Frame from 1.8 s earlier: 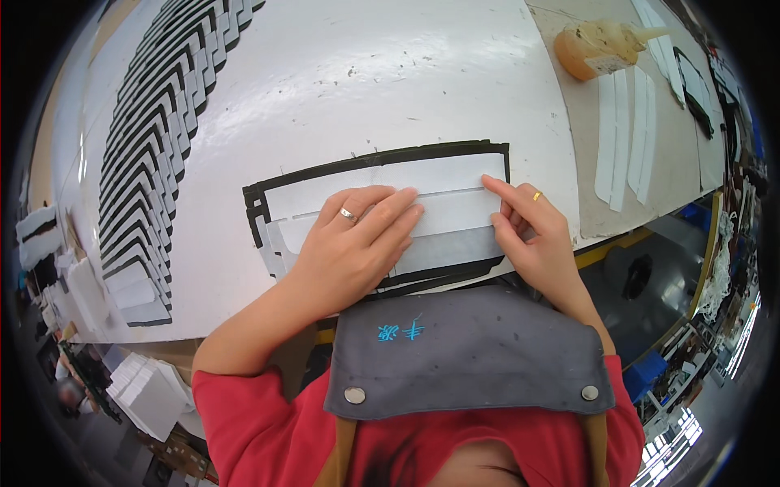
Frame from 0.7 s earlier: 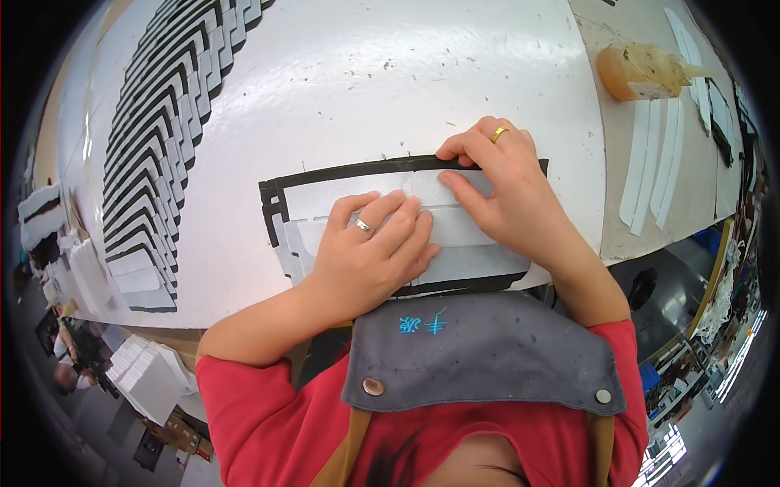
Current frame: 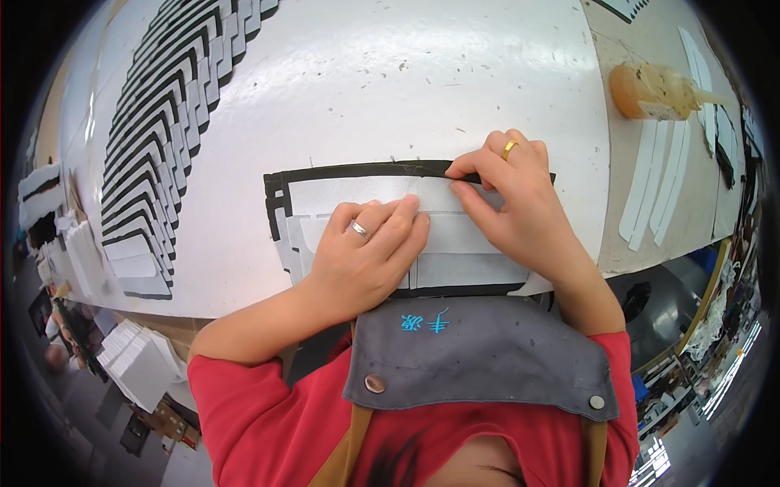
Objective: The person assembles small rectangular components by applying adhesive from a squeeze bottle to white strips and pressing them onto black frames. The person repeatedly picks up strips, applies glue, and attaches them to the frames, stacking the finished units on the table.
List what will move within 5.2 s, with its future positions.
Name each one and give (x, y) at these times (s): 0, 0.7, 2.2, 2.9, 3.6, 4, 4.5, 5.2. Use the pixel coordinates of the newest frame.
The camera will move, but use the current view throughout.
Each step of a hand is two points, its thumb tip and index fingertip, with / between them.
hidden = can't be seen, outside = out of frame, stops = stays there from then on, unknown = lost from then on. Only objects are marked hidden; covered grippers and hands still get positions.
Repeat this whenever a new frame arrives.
black-edged grey fabric panel: (414, 225) (414, 228) (430, 233) (430, 233) (406, 217) (450, 217) outside outside
left hand: (400, 238)/(420, 218) (402, 238)/(408, 230) (450, 237)/(468, 198) (464, 252)/(483, 199) (393, 189)/(380, 129) (320, 176)/(292, 104) unknown
right hand: (462, 190)/(462, 182) (461, 196)/(456, 192) (542, 159)/(542, 153) (521, 223)/(521, 189) (534, 159)/(533, 143) (602, 172)/(604, 164) unknown

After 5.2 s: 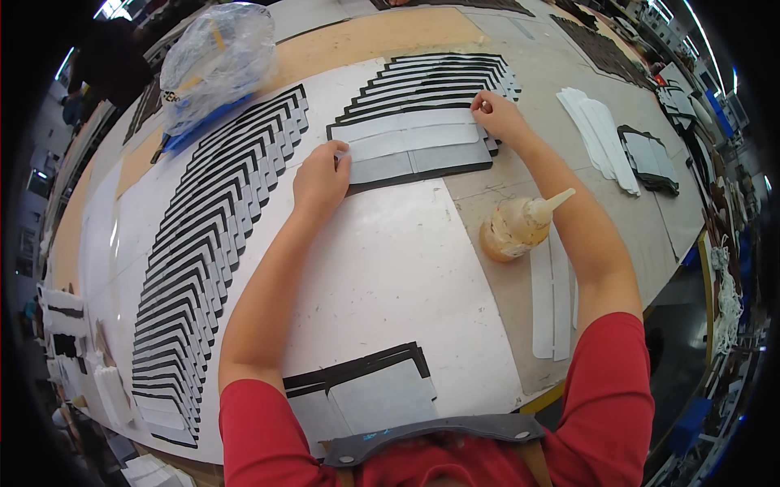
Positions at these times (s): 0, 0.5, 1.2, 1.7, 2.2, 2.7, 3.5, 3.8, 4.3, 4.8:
black-edged grey fabric panel: (408, 149) (404, 148) (411, 173) stops
white slotted strip: (550, 298) (550, 298) (550, 298) (550, 298) (553, 269) (545, 301) (342, 393) (351, 403) stops
left hand: (345, 159)/(343, 151) (341, 155)/(336, 153) (438, 426)/(461, 417) (304, 405)/(343, 371) (373, 429)/(368, 377) (385, 435)/(388, 392) (290, 427)/(277, 414) (300, 438)/(282, 430) (299, 433)/(291, 414) (299, 431)/(290, 410)
right hand: (476, 116)/(475, 110) (506, 101)/(497, 94) outside/(439, 445) (478, 347)/(473, 329) (527, 211)/(531, 201) (612, 344)/(599, 327) (435, 379)/(451, 341) (431, 395)/(433, 374) (428, 391)/(418, 379) (429, 394)/(419, 379)

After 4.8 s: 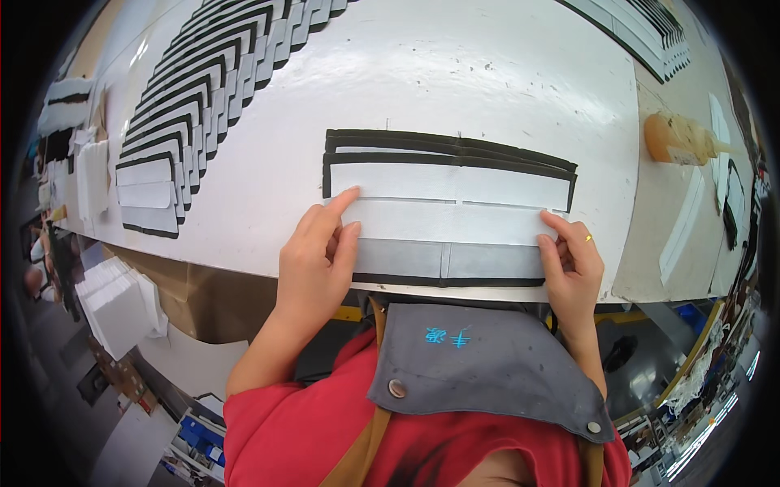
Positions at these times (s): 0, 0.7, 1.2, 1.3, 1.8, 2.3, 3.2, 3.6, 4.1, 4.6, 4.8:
black-edged grey fabric panel: (448, 223) (448, 223) (448, 223) (448, 223) (448, 223) (450, 222) (462, 215) (587, 57) (596, 9) (592, 13) (595, 17)
white slotted strip: (453, 202) (448, 202) (450, 201) (450, 201) (450, 202) (451, 200) (461, 199) (585, 43) (599, 0) (596, 4) (599, 8)
left hand: (353, 228)/(355, 192) (334, 219)/(337, 188) (428, 224)/(440, 209) (428, 224)/(440, 209) (420, 225)/(432, 204) (320, 176)/(308, 139) (330, 184)/(315, 132) outside outside outside outside
right hand: (541, 239)/(544, 215) (575, 219)/(574, 204) (497, 194)/(496, 181) (492, 181)/(492, 170) (486, 175)/(481, 173) (494, 179)/(494, 171) (565, 209)/(574, 190) (661, 126)/(655, 114) (669, 164)/(675, 151) (639, 174)/(642, 158) (641, 185)/(645, 170)

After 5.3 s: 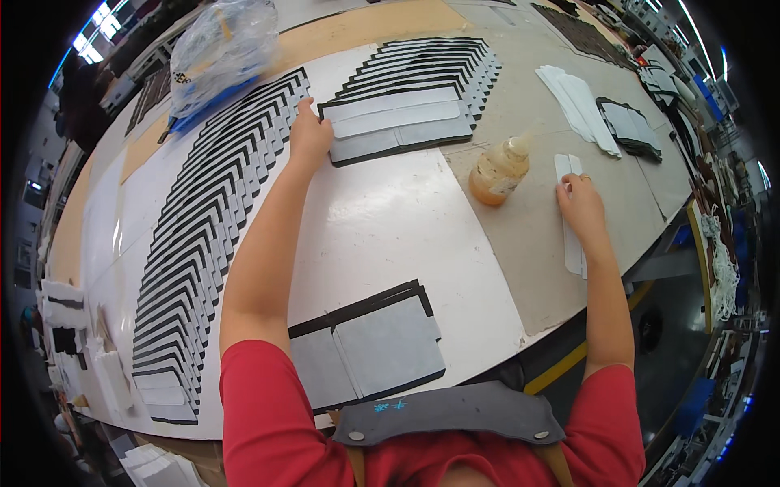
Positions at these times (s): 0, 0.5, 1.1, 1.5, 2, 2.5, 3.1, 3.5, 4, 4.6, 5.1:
white slotted strip: (395, 110) (393, 108) (397, 133) stops
white slotted strip: (572, 213) (576, 214) (563, 216) (575, 202) (334, 295) (355, 349) (356, 346) (358, 346) (354, 347) stops
left hand: (326, 123)/(310, 102) (324, 124)/(310, 102) (312, 142)/(298, 124) (332, 307)/(335, 286) (288, 349)/(290, 335) (293, 390)/(284, 389) (295, 386)/(291, 361) (298, 385)/(291, 358) (290, 386)/(287, 362) (343, 365)/(351, 350) (343, 371)/(354, 356)
right hand: (562, 187)/(567, 183) (577, 202)/(577, 199) (559, 171)/(558, 167) (595, 217)/(587, 210) (452, 292)/(443, 274) (440, 341)/(450, 321) (436, 339)/(422, 322) (440, 339)/(424, 322) (433, 342)/(418, 317) (367, 317)/(362, 309) (371, 322)/(365, 321)

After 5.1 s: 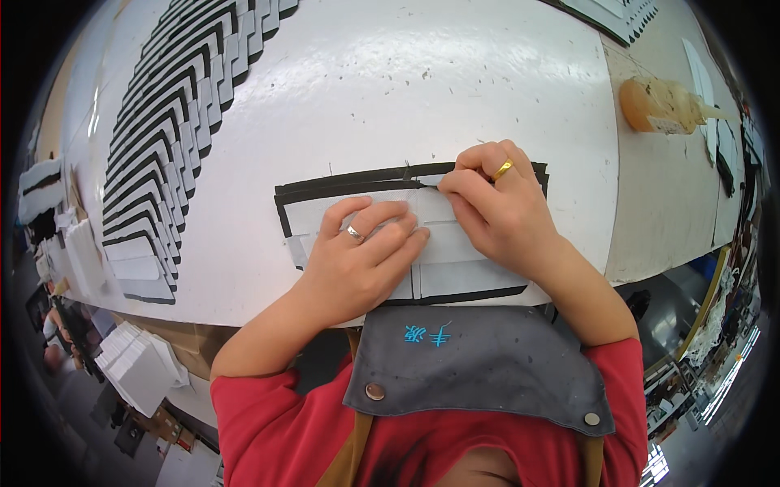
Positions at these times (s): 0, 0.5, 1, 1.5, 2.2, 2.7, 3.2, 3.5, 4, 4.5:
black-edged grey fabric panel: (413, 241) (415, 235) (415, 235) (415, 235) (419, 239) (426, 241) (426, 100) outside outside outside
white slotted strip: (414, 223) (414, 214) (414, 214) (414, 214) (419, 213) (429, 219) (429, 76) outside outside outside
left hand: (393, 249)/(418, 234) (400, 244)/(422, 231) (302, 240)/(305, 223) (305, 241)/(330, 203) (320, 246)/(368, 210) (296, 223)/(265, 173) (266, 75)/(242, 40) outside outside outside
right hand: (459, 192)/(456, 190) (462, 182)/(451, 171) (413, 231)/(401, 196) (454, 236)/(445, 181) (485, 175)/(481, 171) (516, 193)/(512, 197) (564, 100)/(568, 77) outside (606, 6)/(620, 6) (596, 1)/(612, 1)

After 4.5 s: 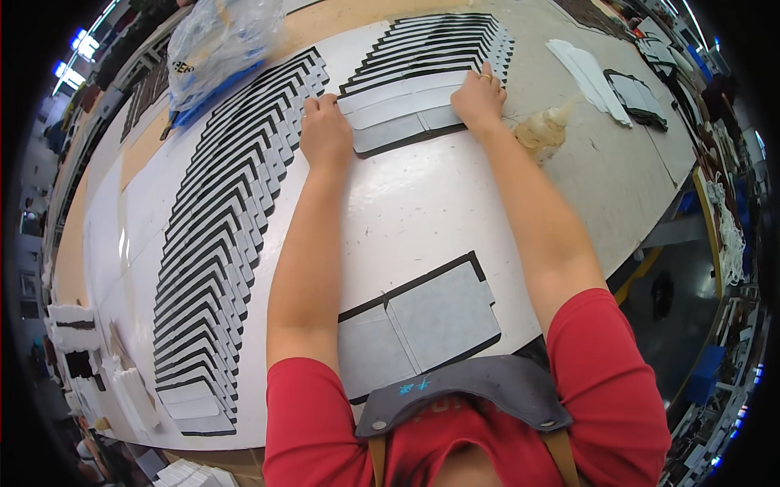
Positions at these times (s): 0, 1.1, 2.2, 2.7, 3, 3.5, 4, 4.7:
amber glue squeeze bottle: (542, 134) (533, 115) (539, 62) stops
small bunch of white strips: hidden (578, 72) (582, 70) (743, 201) (697, 211) (588, 166) (486, 155) (572, 211)
white slotted strip: hidden hidden hidden hidden hidden hidden (667, 180) (577, 195)
left hand: (337, 108)/(334, 98) (540, 132)/(525, 100) (595, 117)/(585, 96) (592, 109)/(579, 92) (632, 129)/(633, 120) (587, 173)/(566, 157) (468, 162)/(473, 153) (569, 203)/(561, 209)
right hand: (461, 82)/(472, 70) (596, 102)/(593, 102) (597, 100)/(593, 104) (723, 205)/(722, 206) (682, 199)/(684, 195) (626, 195)/(623, 185) (673, 208)/(667, 204) (583, 224)/(588, 225)

